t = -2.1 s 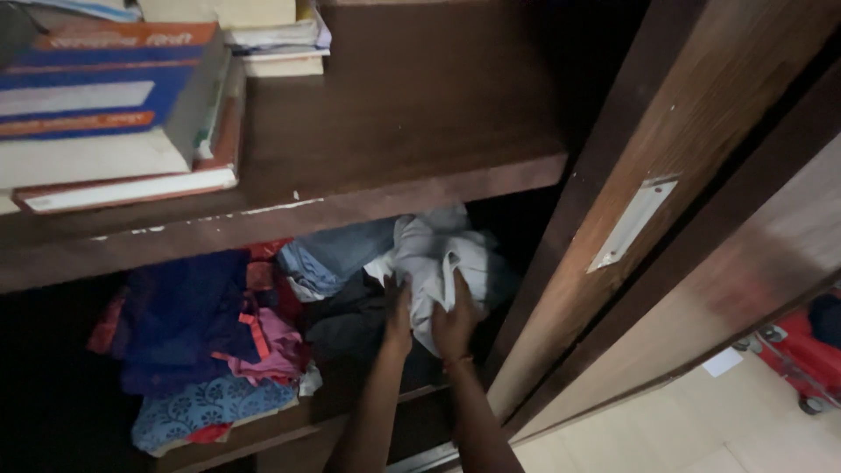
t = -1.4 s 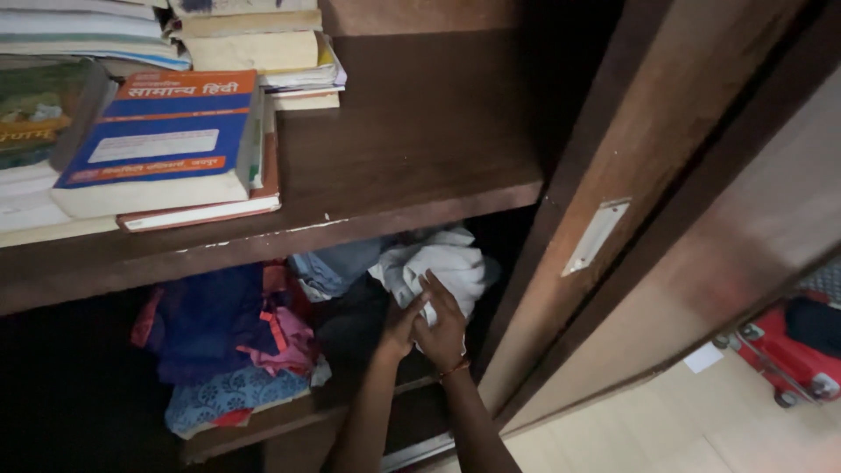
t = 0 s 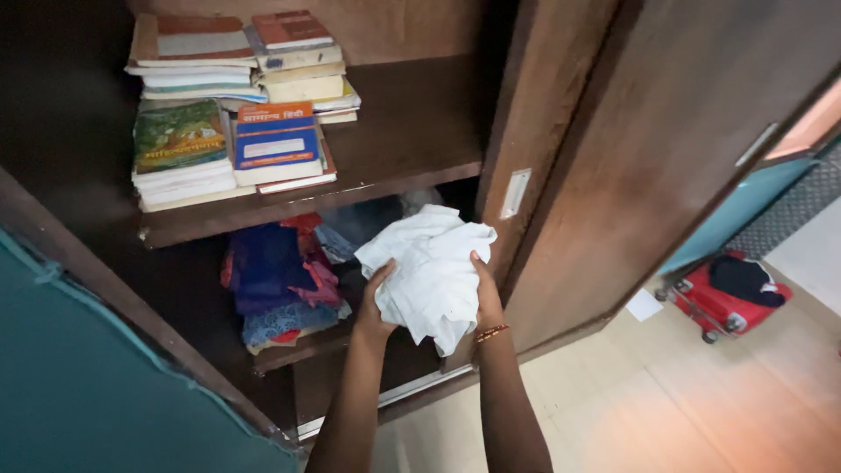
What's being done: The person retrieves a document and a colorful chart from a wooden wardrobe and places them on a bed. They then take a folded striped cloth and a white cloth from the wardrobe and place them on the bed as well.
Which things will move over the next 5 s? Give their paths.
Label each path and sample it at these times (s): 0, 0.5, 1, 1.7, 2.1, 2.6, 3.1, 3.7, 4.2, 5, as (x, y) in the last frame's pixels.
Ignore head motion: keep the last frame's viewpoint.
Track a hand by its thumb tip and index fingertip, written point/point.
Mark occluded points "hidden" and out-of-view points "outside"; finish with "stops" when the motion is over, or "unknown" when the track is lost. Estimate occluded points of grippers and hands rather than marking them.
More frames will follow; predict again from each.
white cloth: (430, 272) (521, 320) (634, 391) (758, 436) outside outside outside outside outside hidden
left hand: (388, 265)/(405, 256) (465, 298)/(483, 287) (576, 344)/(591, 337) (699, 371)/(721, 377) (782, 419)/(810, 434) outside outside outside outside outside
right hand: (471, 252)/(455, 245) (582, 315)/(588, 286) (719, 406)/(739, 377) outside outside outside outside unknown

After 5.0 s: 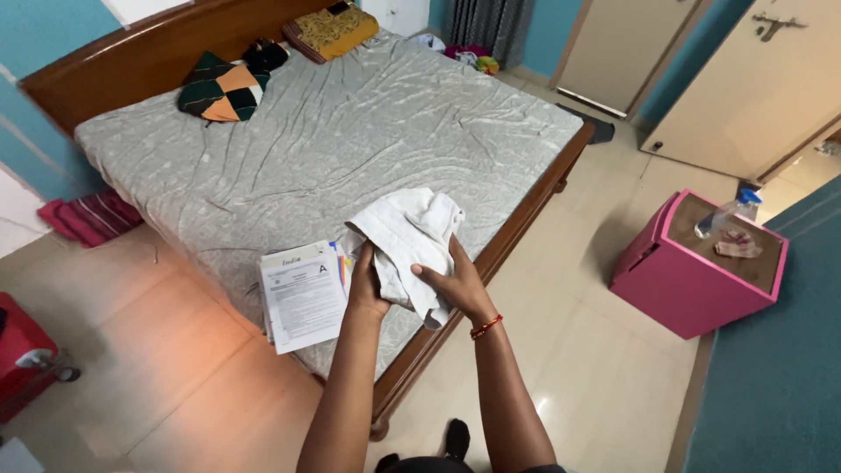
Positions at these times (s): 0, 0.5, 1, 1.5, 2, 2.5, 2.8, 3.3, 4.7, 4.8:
white cloth: (410, 246) (448, 188) (444, 163) (408, 143) (388, 130) (375, 112) (373, 111) (378, 135) (389, 161) (389, 161)
left hand: (368, 239)/(388, 230) (411, 181)/(426, 177) (397, 148)/(416, 146) (367, 137)/(384, 130) (359, 128)/(370, 126) (371, 100)/(365, 99) (369, 97)/(362, 97) (365, 118)/(357, 117) (356, 129)/(352, 127) (357, 128)/(353, 127)
right hand: (414, 269)/(446, 230) (463, 194)/(486, 175) (453, 177)/(476, 145) (418, 145)/(435, 124) (393, 121)/(409, 110) (387, 98)/(391, 89) (383, 100)/(387, 93) (378, 98)/(381, 95) stops

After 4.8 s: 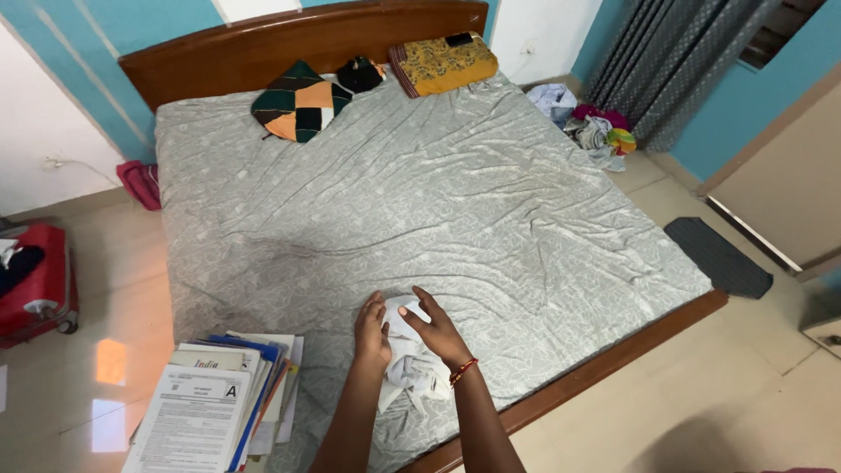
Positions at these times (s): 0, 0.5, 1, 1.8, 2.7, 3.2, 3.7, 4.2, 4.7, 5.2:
left hand: (378, 304)/(378, 292) (361, 324)/(361, 310) (308, 369)/(312, 349) outside outside outside unknown
right hand: (401, 310)/(414, 288) (388, 339)/(400, 308) (356, 381)/(362, 337) outside/(114, 472) outside outside unknown

